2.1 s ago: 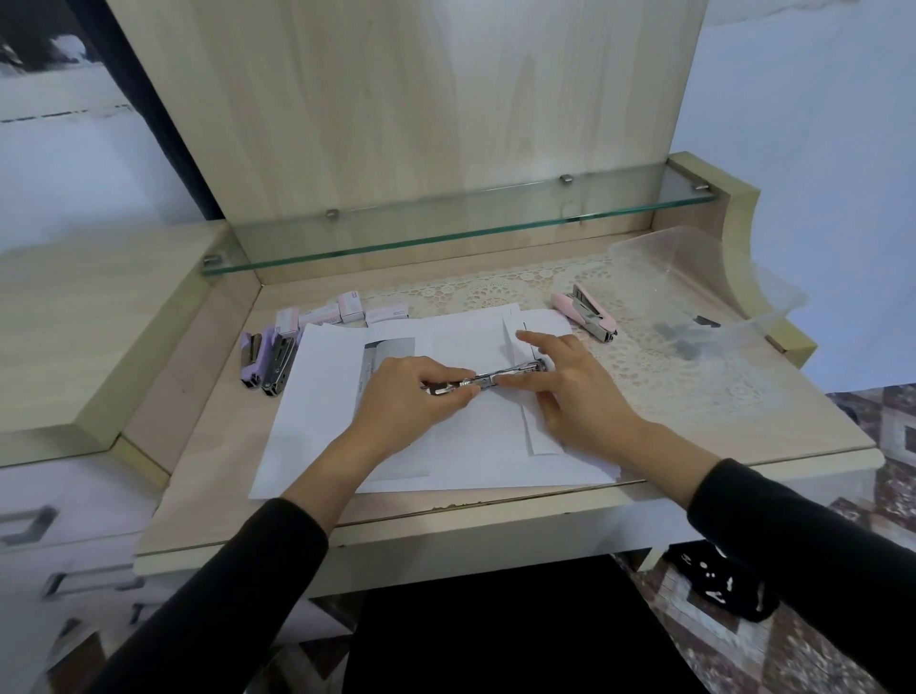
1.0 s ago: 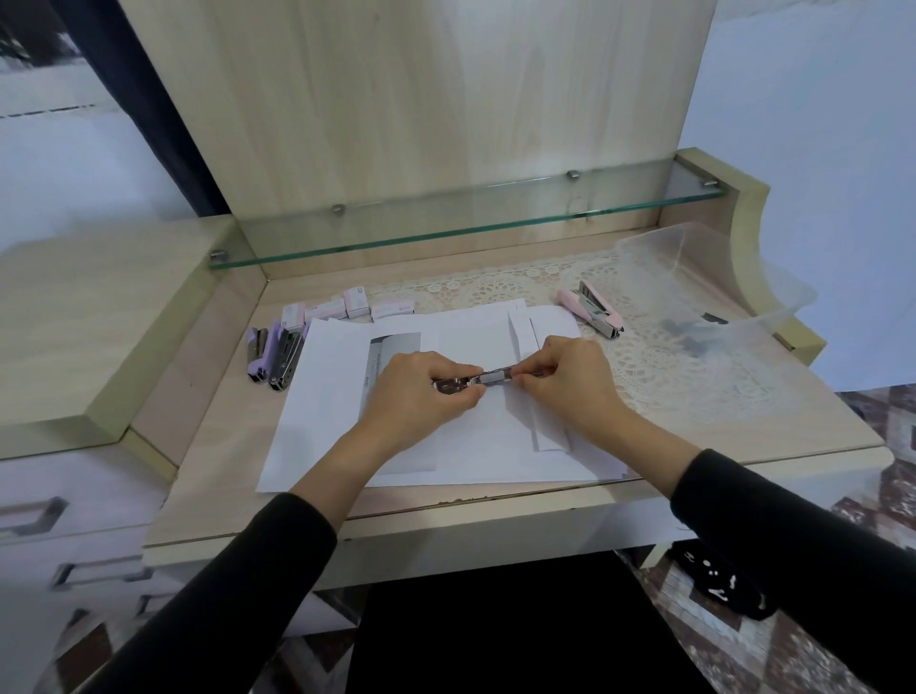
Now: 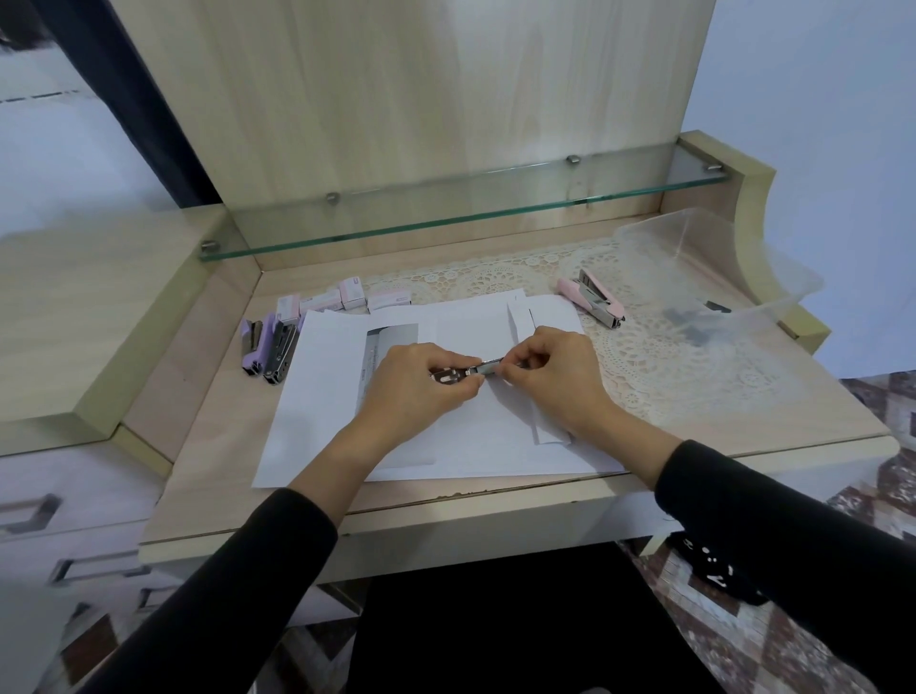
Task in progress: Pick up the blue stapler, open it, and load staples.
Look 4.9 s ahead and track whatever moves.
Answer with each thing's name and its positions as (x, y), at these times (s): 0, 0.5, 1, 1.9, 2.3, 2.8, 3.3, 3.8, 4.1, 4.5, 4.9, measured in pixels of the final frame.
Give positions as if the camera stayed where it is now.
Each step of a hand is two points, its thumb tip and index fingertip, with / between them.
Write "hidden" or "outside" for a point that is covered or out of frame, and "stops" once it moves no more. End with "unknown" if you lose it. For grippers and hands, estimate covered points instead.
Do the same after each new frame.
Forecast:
blue and chrome stapler: (461, 375) (463, 373) (468, 370) (487, 374) (488, 372) (489, 371) (476, 367) stops
short grey staple strip: (490, 366) (504, 359) (531, 344) (705, 268) hidden hidden hidden hidden hidden hidden hidden
small pink staple box: (389, 299) (389, 299) (389, 299) (389, 299) (389, 299) (389, 299) (389, 299) (390, 300) (416, 287) (452, 334) (449, 334)
left hand: (477, 376)/(482, 361) (473, 372)/(480, 361) (475, 371)/(483, 361) (493, 379)/(491, 364) (491, 377)/(490, 363) (499, 379)/(491, 344) (376, 290)/(381, 293) (391, 300)/(387, 279) (421, 293)/(415, 267) (449, 340)/(448, 316) (447, 340)/(447, 316)
right hand: (497, 362)/(502, 365) (517, 360)/(518, 363) (547, 342)/(542, 328) (732, 262)/(713, 254) (696, 249)/(685, 243) (513, 353)/(501, 339) (514, 352)/(506, 355) (506, 340)/(495, 327) (501, 338)/(498, 322) (472, 330)/(475, 310) (461, 336)/(461, 316)

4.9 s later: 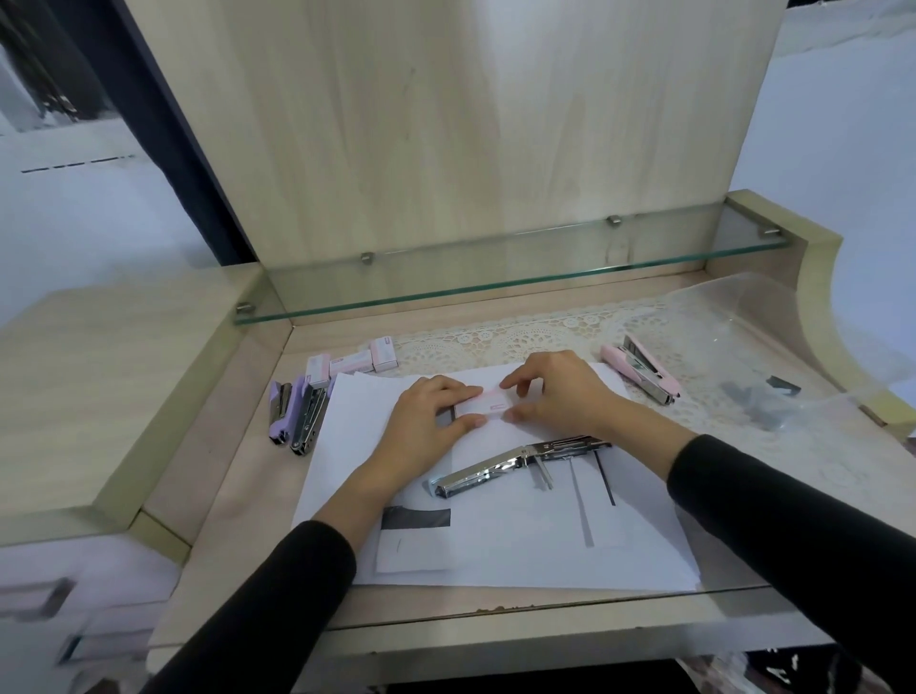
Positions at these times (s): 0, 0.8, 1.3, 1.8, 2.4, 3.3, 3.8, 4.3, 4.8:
left hand: (484, 412)/(483, 384) (473, 415)/(460, 402) (478, 414)/(478, 387) (480, 414)/(476, 388) (480, 415)/(476, 388) (470, 411)/(467, 386) stops
right hand: (499, 409)/(498, 385) (501, 409)/(499, 390) (515, 407)/(511, 392) (514, 394)/(518, 397) (515, 397)/(518, 400) (514, 396)/(504, 392) (497, 396)/(508, 396) (493, 401)/(523, 392) (492, 404)/(516, 389)

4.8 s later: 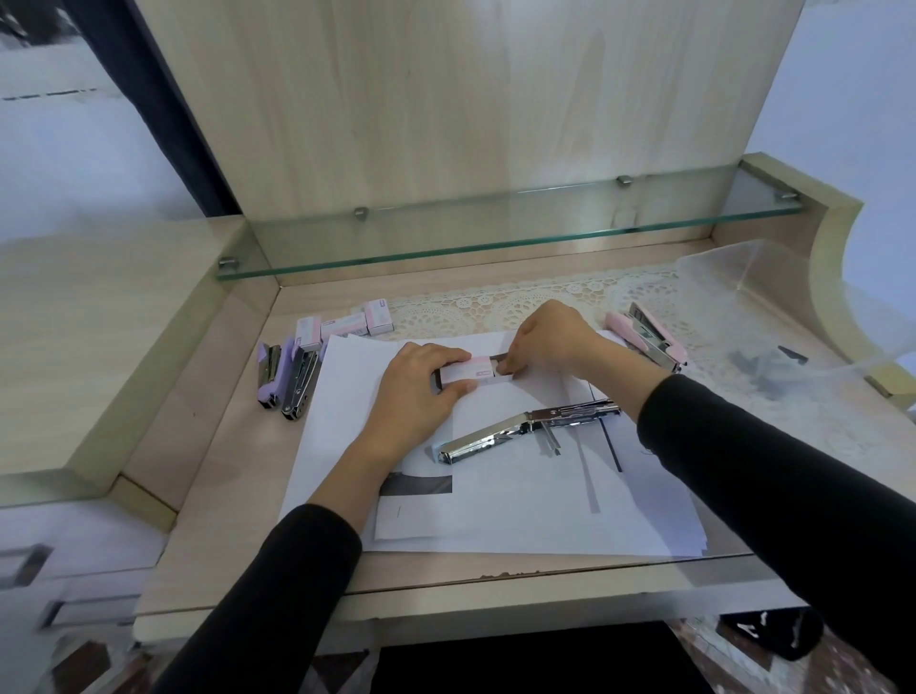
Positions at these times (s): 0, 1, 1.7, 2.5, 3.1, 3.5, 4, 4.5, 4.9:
small pink staple box: (469, 371) (469, 371) (469, 371) (474, 367) (483, 369) (483, 371) (497, 371) stops
silver staple strip: hidden hidden hidden (512, 357) (511, 355) (510, 360) (519, 356) (547, 351) (542, 352)
left hand: (471, 377)/(467, 350) (468, 377)/(465, 351) (470, 376)/(466, 349) (484, 381)/(472, 342) (512, 360)/(509, 350) (505, 358)/(505, 353) (484, 361)/(483, 346) (496, 345)/(503, 336) (486, 344)/(512, 336)
right hand: (493, 370)/(516, 356) (501, 372)/(529, 353) (501, 360)/(507, 358) (529, 365)/(532, 353) (528, 372)/(519, 349) (522, 368)/(514, 355) (537, 362)/(528, 348) (560, 357)/(554, 349) (554, 355)/(548, 349)

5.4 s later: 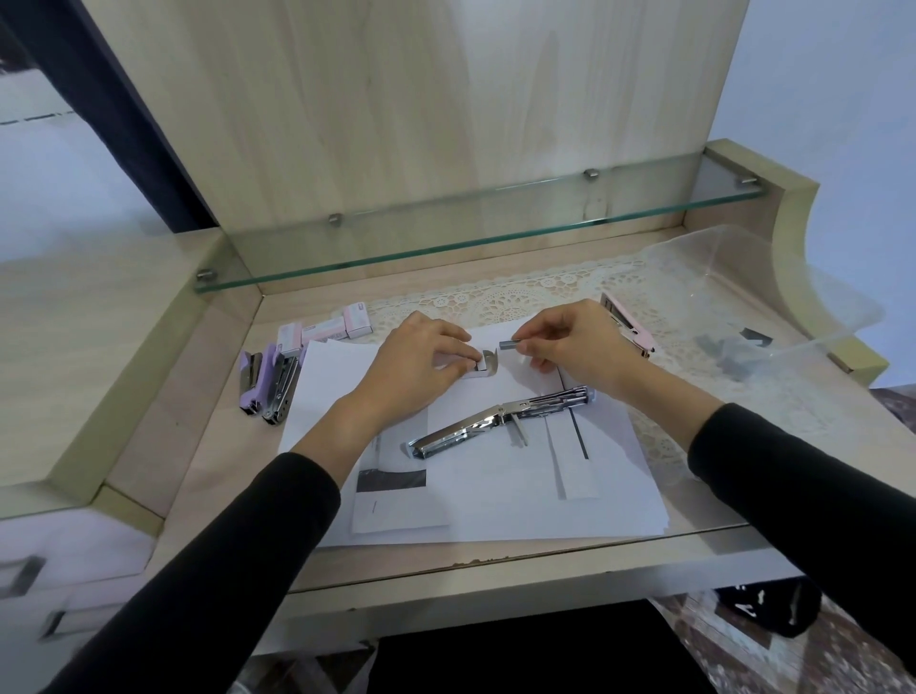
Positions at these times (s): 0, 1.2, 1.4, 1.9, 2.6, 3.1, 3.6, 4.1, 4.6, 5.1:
small pink staple box: (467, 366) (467, 366) (467, 366) (464, 367) (436, 374) (432, 377) stops
silver staple strip: (508, 345) (502, 339) (502, 339) (501, 340) (472, 347) (458, 348) (478, 345) (534, 362) (537, 386) (535, 389)
left hand: (471, 356)/(481, 350) (477, 356)/(488, 339) (478, 359)/(489, 342) (485, 356)/(491, 342) (449, 385)/(448, 352) (450, 384)/(445, 352) (447, 374)/(442, 349) (461, 443)/(472, 416) (459, 415)/(454, 397) (499, 416)/(497, 406)
right hand: (519, 343)/(514, 341) (514, 338)/(513, 343) (514, 340)/(512, 343) (514, 339)/(513, 342) (486, 342)/(482, 348) (472, 341)/(466, 349) (489, 344)/(485, 344) (550, 369)/(545, 371) (551, 394)/(547, 397) (549, 387)/(542, 391)

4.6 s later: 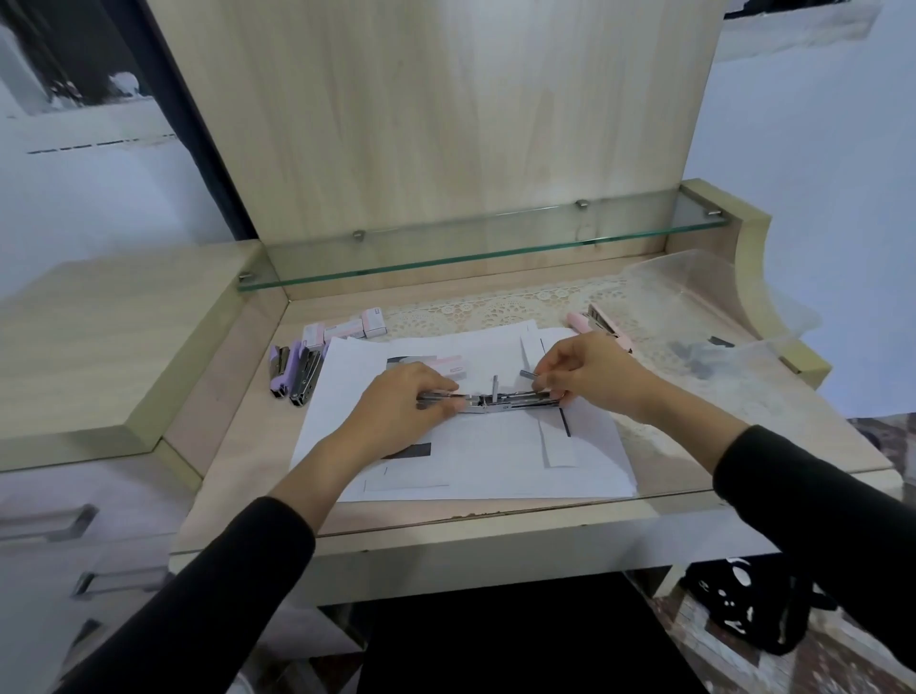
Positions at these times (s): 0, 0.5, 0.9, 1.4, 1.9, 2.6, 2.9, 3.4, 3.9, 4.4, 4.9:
silver staple strip: (528, 375) (527, 377) (544, 339) (529, 375) (517, 376) (521, 387) (516, 398) stops
left hand: (461, 398)/(457, 386) (496, 400)/(494, 393) (499, 405)/(486, 402) (495, 423)/(484, 377) (423, 420)/(422, 397) (487, 410)/(479, 381) (503, 396)/(496, 385) (502, 398)/(497, 400) stops
right hand: (540, 382)/(537, 384) (539, 375)/(532, 379) (555, 337)/(546, 337) (540, 374)/(536, 376) (525, 375)/(521, 376) (531, 383)/(523, 382) (528, 390)/(519, 390) (530, 404)/(517, 386) (545, 409)/(530, 396) (547, 400)/(522, 396) (581, 386)/(528, 394)

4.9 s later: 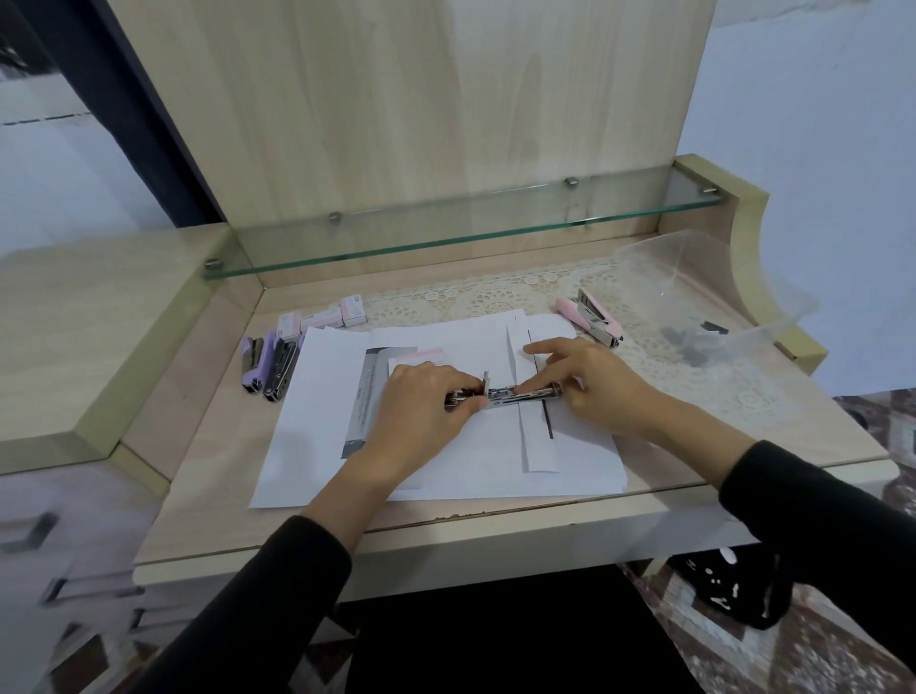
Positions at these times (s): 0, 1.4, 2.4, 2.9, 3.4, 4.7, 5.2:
right hand: (570, 376)/(515, 385) (557, 371)/(500, 390) (568, 371)/(506, 384) (539, 394)/(496, 396) (541, 399)/(507, 395) (536, 397)/(511, 396) (521, 402)/(517, 397)

